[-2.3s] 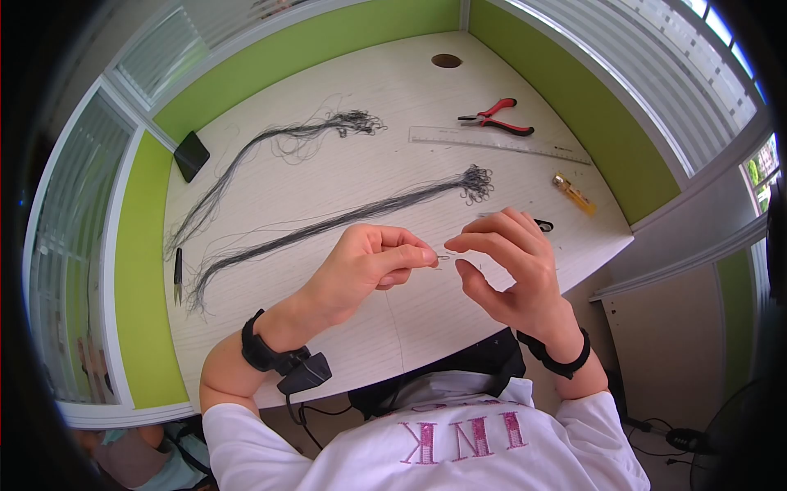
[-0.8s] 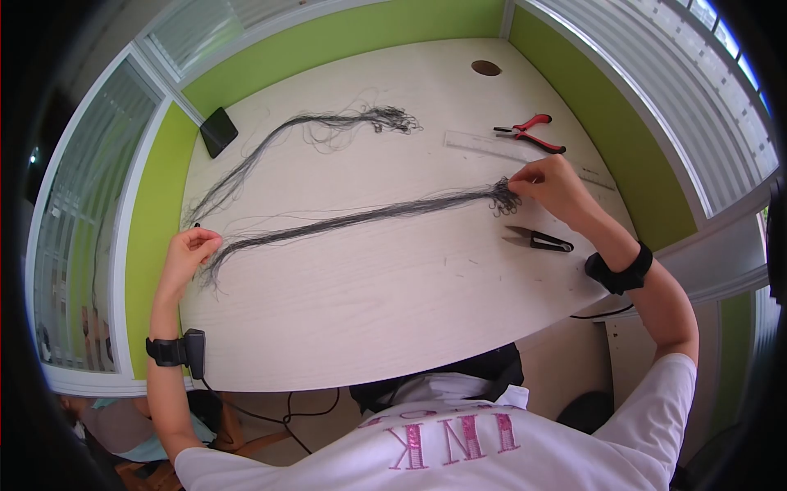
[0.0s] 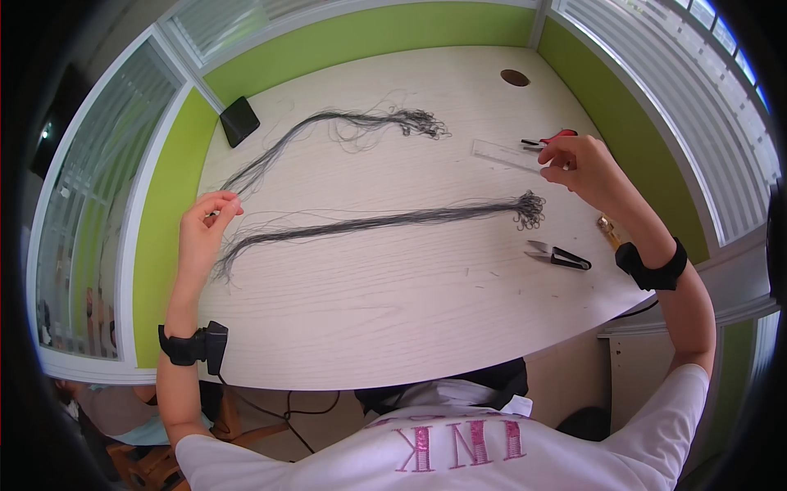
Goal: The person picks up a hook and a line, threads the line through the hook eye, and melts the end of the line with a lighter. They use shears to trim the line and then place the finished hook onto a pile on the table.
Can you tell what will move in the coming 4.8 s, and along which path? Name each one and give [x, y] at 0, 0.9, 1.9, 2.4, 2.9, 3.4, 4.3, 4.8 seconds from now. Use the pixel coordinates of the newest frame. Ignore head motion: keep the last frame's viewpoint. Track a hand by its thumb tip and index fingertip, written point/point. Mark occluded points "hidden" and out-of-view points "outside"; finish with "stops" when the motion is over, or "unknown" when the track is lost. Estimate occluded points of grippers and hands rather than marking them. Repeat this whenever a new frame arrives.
fishing hook with thin line: hidden hidden hidden [385, 107] [382, 89] [493, 83] [540, 195] [565, 315]
left hand: [237, 206]/[238, 207] [376, 265]/[387, 271] [377, 267]/[386, 274] [378, 267]/[385, 276] [377, 270]/[386, 276] [346, 239]/[359, 241] [512, 277]/[525, 281] [528, 329]/[543, 326]
right hand: [548, 172]/[550, 171] [395, 102]/[392, 99] [391, 103]/[395, 101] [394, 104]/[394, 99] [381, 87]/[395, 83] [500, 84]/[514, 95] unknown

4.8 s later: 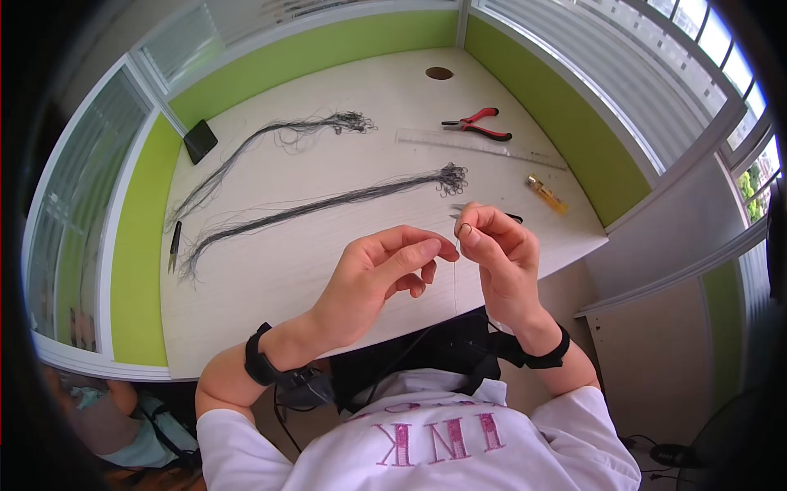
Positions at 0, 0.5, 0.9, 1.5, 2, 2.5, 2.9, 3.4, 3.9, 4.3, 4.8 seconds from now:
fishing hook with thin line: [464, 230] [451, 222] [432, 215] [426, 214] [431, 216] [425, 213] [425, 216] [428, 226] [426, 235] [427, 240] [422, 215]
black thread snips: [512, 217] [512, 217] [512, 217] [512, 217] [512, 217] [512, 217] [512, 217] [512, 217] [512, 217] [512, 217] [484, 217]
left hand: [427, 245]/[449, 248] [439, 229]/[448, 230] [421, 221]/[424, 220] [419, 226]/[419, 224] [418, 211]/[419, 210] [414, 213]/[417, 213] [417, 215]/[420, 217] [428, 236]/[430, 224] [422, 245]/[420, 237] [423, 249]/[420, 243] [419, 222]/[419, 221]
right hand: [469, 235]/[459, 233] [455, 225]/[448, 225] [445, 218]/[439, 213] [442, 219]/[443, 212] [441, 213]/[440, 218] [441, 214]/[440, 218] [437, 218]/[436, 219] [437, 225]/[438, 231] [438, 236]/[441, 233] [438, 240]/[442, 239] [501, 227]/[506, 212]

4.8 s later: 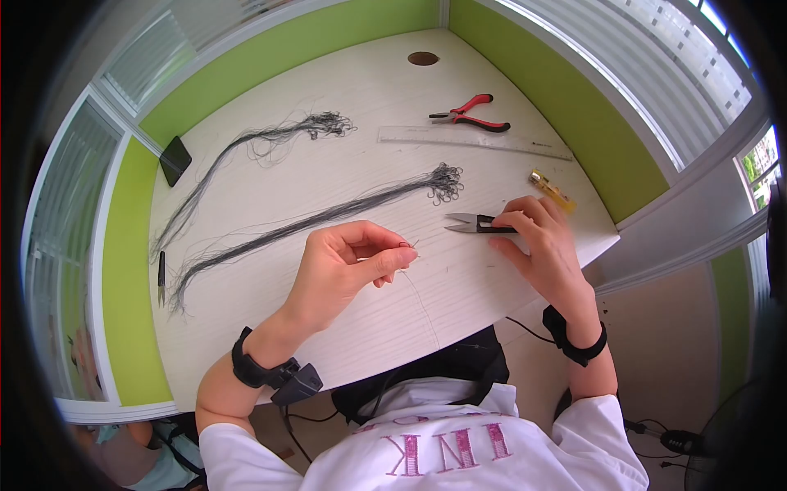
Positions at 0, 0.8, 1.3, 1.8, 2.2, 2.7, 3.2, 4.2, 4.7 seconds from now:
black thread snips: [483, 223] [454, 245] [452, 244] [448, 256] [427, 270] [424, 268] [426, 267] [428, 269] [427, 273]
left hand: [406, 254]/[406, 251] [412, 267]/[412, 262] [408, 270]/[411, 260] [394, 251]/[397, 247] [393, 249]/[399, 249] [393, 250]/[401, 248] [388, 242]/[401, 247] [405, 268]/[414, 250] [404, 263]/[412, 249]
right hand: [503, 240]/[508, 224] [430, 258]/[424, 254] [429, 258]/[424, 257] [456, 252]/[435, 272] [440, 263]/[424, 297] stops

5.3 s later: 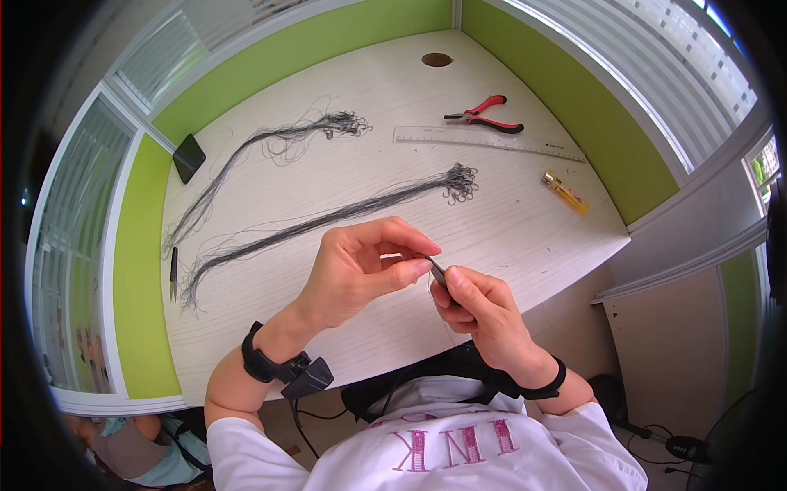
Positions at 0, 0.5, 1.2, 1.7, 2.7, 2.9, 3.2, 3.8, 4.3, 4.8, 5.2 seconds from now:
fishing hook with thin line: [428, 258] [429, 257] [426, 264] [426, 266] [423, 269] [424, 268] [423, 270] [423, 272] [423, 275] [440, 263] [435, 255]
black thread snips: [441, 276] [443, 277] [441, 282] [443, 284] [443, 287] [444, 288] [443, 289] [446, 292] [446, 295] [530, 228] [510, 210]
left hand: [420, 272]/[434, 248] [419, 267]/[427, 254] [414, 274]/[421, 269] [414, 274]/[417, 273] [415, 277]/[415, 277] [418, 278]/[417, 276] [418, 280]/[417, 277] [415, 281]/[412, 282] [413, 285]/[410, 283] [427, 268]/[437, 261] [423, 260]/[434, 253]
right hand: [456, 266]/[439, 305] [460, 267]/[440, 305] [456, 269]/[442, 315] [455, 271]/[445, 312] [449, 273]/[445, 313] [453, 274]/[443, 314] [450, 273]/[446, 315] [449, 276]/[448, 317] [446, 280]/[448, 320] [519, 232]/[528, 229] [517, 227]/[515, 210]

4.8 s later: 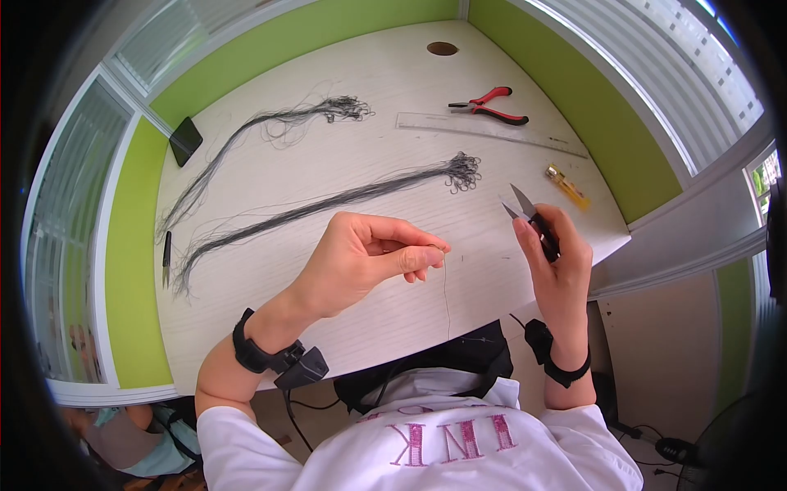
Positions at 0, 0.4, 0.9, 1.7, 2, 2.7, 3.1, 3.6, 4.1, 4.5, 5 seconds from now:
fishing hook with thin line: [444, 252] [438, 244] [441, 250] [433, 239] [430, 233] [429, 226] [436, 239] [432, 243] [430, 233] [422, 226] [424, 234]
black thread snips: [534, 221] [515, 202] [523, 202] stops
yellow lighter: [568, 187] [568, 187] [568, 187] [568, 187] [568, 187] [568, 187] [568, 187] [568, 187] [570, 184] [492, 228] [469, 245]
left hand: [431, 257]/[440, 249] [426, 248]/[437, 241] [429, 256]/[436, 253] [429, 257]/[431, 244] [425, 247]/[428, 241] [423, 241]/[424, 234] [427, 245]/[431, 233] [425, 250]/[426, 249] [426, 246]/[429, 243] [420, 239]/[424, 236] [423, 247]/[425, 247]
right hand: [524, 224]/[533, 221] [522, 219]/[521, 201] [448, 256]/[458, 248] [446, 242]/[451, 243] [442, 242]/[446, 244] [455, 237]/[455, 227] [444, 244]/[450, 240] [446, 240]/[459, 240] [569, 191]/[575, 180] [500, 225]/[468, 225] [483, 209]/[467, 260]

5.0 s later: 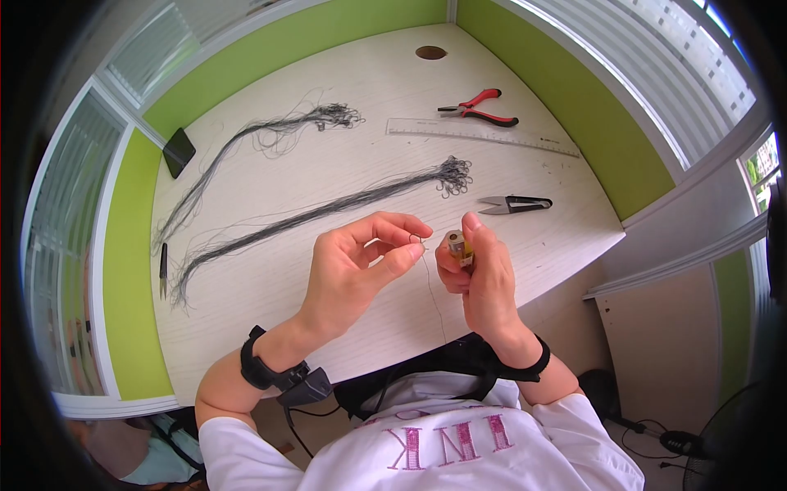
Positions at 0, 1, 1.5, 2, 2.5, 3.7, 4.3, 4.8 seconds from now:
yellow lighter: [461, 249] [466, 239] [462, 249] [455, 262] [468, 264] [453, 264] [463, 246] [462, 246]
right hand: [474, 212]/[460, 264] [442, 243]/[439, 235] [443, 247]/[446, 226] [440, 261]/[443, 239] [451, 259]/[449, 240] [430, 269]/[442, 245] [434, 256]/[431, 237] [439, 252]/[435, 231]

